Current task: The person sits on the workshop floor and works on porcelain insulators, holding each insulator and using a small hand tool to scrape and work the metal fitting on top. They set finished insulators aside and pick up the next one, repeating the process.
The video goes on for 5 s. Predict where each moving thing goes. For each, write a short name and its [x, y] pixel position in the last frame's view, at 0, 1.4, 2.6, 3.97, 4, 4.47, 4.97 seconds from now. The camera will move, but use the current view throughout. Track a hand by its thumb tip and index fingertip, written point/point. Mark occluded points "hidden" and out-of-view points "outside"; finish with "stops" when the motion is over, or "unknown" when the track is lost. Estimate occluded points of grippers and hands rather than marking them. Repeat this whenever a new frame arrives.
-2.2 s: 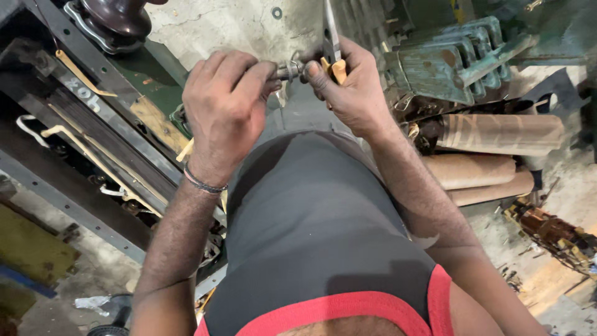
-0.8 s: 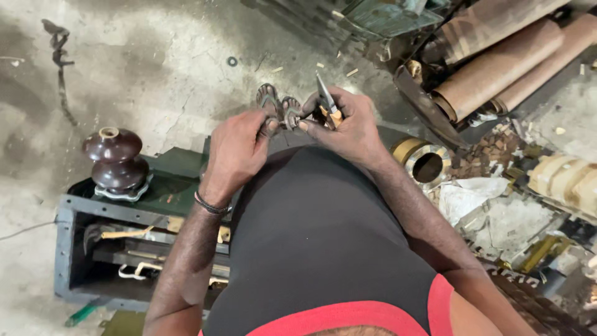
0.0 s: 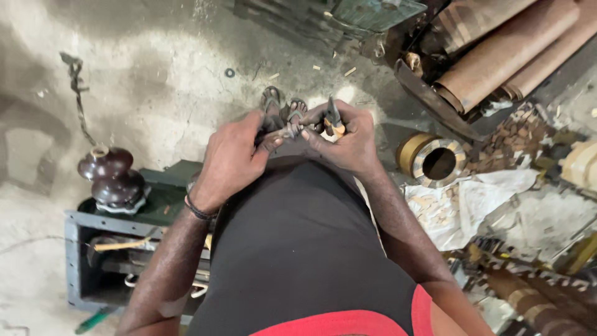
orange-handled needle-nose pliers: [333, 118] [324, 141] [319, 125] [307, 126] [305, 126] [291, 132] [282, 109]
metal terminal stud with flange: [286, 132] [276, 145] [265, 122] [237, 106] [240, 109] [249, 114] [239, 103]
small metal bolt with washers: [303, 128] [292, 146] [287, 127] [271, 124] [268, 125] [262, 129] hidden
left hand: [275, 140]/[263, 127] [270, 149]/[259, 139] [260, 124]/[258, 118] [254, 118]/[249, 106] [257, 120]/[252, 108] [264, 129]/[266, 116] [251, 122]/[248, 115]
right hand: [305, 132]/[311, 119] [293, 153]/[304, 147] [292, 137]/[300, 129] [275, 133]/[285, 127] [274, 133]/[283, 127] [264, 138]/[270, 124] [264, 116]/[260, 105]

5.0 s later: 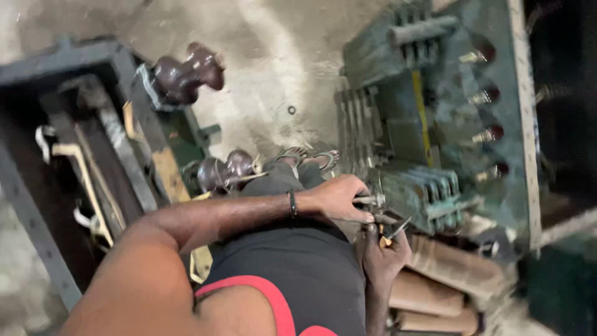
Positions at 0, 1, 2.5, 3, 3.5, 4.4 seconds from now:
orange-handled needle-nose pliers: [390, 235] [437, 196] outside outside outside outside
metal terminal stud with flange: [372, 200] hidden [132, 32] [132, 33] [126, 32] [144, 43]
small metal bolt with washers: hidden hidden [149, 1] outside outside [143, 8]
thin dark lead wire: hidden hidden [60, 41] [71, 15] [59, 26] [76, 56]
right hand: [371, 222]/[377, 215] [415, 189]/[419, 183] outside outside outside [134, 1]/[132, 0]

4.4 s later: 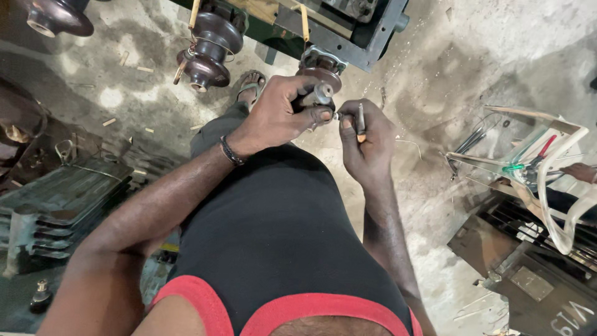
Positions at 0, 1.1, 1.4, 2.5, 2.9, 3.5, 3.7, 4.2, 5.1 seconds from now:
orange-handled needle-nose pliers: [361, 124] [362, 114] [363, 109] [353, 117] [357, 111] [349, 112] [351, 116] [353, 113] [359, 106]
metal terminal stud with flange: [319, 94] [322, 128] [317, 130] [314, 125] [315, 126] [318, 133] [316, 129] [322, 137] [328, 130]
thin dark lead wire: [307, 58] [308, 70] [307, 70] [308, 67] [309, 68] [307, 72] [308, 71] [313, 73] [308, 70]
left hand: [331, 115]/[328, 103] [324, 131]/[329, 115] [319, 129]/[327, 114] [320, 126]/[324, 110] [310, 126]/[321, 110] [313, 127]/[319, 114] [316, 129]/[320, 115] [316, 132]/[326, 117] [327, 128]/[328, 112]
right hand: [343, 114]/[346, 112] [347, 112]/[340, 126] [345, 114]/[339, 113] [334, 108]/[336, 118] [336, 111]/[335, 115] [332, 107]/[333, 118] [333, 111]/[336, 117] [336, 115]/[334, 130] [344, 103]/[346, 117]

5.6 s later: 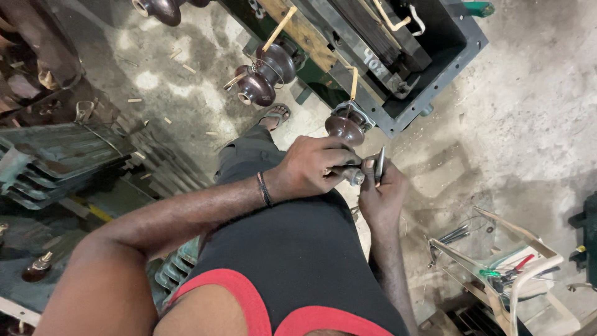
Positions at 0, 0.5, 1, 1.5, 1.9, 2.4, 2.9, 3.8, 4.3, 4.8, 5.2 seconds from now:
orange-handled needle-nose pliers: [380, 168] [380, 165] [377, 169] [380, 166] [371, 166] [354, 168] [353, 171] [358, 162] [364, 167] [371, 170] [365, 171]
metal terminal stud with flange: [352, 175] [349, 175] [350, 171] [335, 163] [330, 162] [319, 165] [315, 162] [322, 163] [328, 164] [331, 164] [326, 166]
small metal bolt with washers: hidden hidden hidden [348, 165] [340, 164] [327, 165] [327, 165] hidden hidden hidden hidden
thin dark lead wire: [348, 119] [352, 120] [356, 121] [352, 123] [351, 124] [347, 131] [344, 132] [350, 127] [350, 128] [353, 131] [348, 131]
left hand: [346, 174]/[353, 160] [347, 175]/[354, 160] [347, 172]/[352, 158] [319, 169]/[322, 159] [305, 165]/[303, 164] [306, 165]/[297, 162] [304, 164]/[300, 165] [315, 167]/[306, 141] [318, 166]/[308, 142] [321, 174]/[312, 144] [315, 176]/[299, 159]
right hand: [366, 158]/[364, 167] [367, 157]/[363, 164] [361, 163]/[362, 165] [355, 164]/[359, 162] [344, 165]/[351, 159] [333, 167]/[339, 159] [331, 166]/[338, 159] [346, 157]/[344, 160] [350, 160]/[347, 160] [357, 161]/[352, 150] [353, 164]/[349, 153]

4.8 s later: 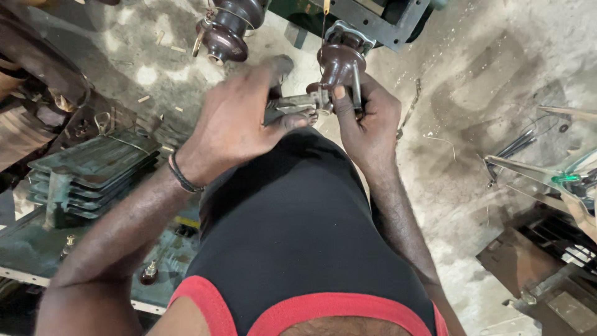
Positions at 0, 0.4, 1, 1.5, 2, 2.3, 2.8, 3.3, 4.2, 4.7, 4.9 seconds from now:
orange-handled needle-nose pliers: [357, 91] [351, 95] [354, 101] [356, 103] [400, 118] [402, 152] [425, 143] [350, 103] [337, 101] [340, 106] [345, 113]
metal terminal stud with flange: [308, 99] [309, 103] [310, 108] [316, 111] [313, 96] [322, 94] [323, 91] [311, 90] [317, 100] [318, 93] [328, 98]
left hand: [299, 114]/[278, 82] [299, 119]/[276, 105] [306, 124]/[286, 83] [308, 121]/[295, 107] [302, 106]/[294, 99] [310, 105]/[295, 101] [312, 101]/[305, 98] [291, 103]/[268, 107] [307, 106]/[290, 106] [310, 107]/[299, 100] [304, 117]/[307, 100]
right hand: [335, 85]/[330, 74] [332, 90]/[328, 79] [334, 99]/[329, 88] [338, 100]/[334, 85] [421, 101]/[387, 97] [423, 140]/[391, 132] [421, 145]/[420, 126] [341, 104]/[354, 81] [324, 104]/[333, 84] [339, 117]/[349, 91] [351, 140]/[356, 116]

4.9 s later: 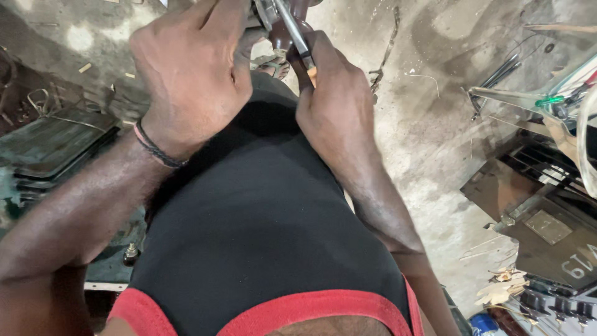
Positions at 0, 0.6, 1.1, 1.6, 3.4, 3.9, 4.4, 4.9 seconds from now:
orange-handled needle-nose pliers: [297, 39] [281, 30] [293, 52] [320, 68] hidden hidden [274, 83] [306, 211]
metal terminal stud with flange: [263, 13] [252, 22] [269, 48] [297, 45] hidden hidden hidden [265, 82]
left hand: [238, 46]/[234, 19] [250, 42]/[227, 49] [264, 58]/[263, 57] [282, 65]/[284, 49] [214, 16]/[202, 32] [210, 48]/[200, 54] unknown
right hand: [309, 74]/[310, 41] [288, 50]/[286, 9] [285, 81]/[291, 53] [319, 93]/[320, 77] unknown

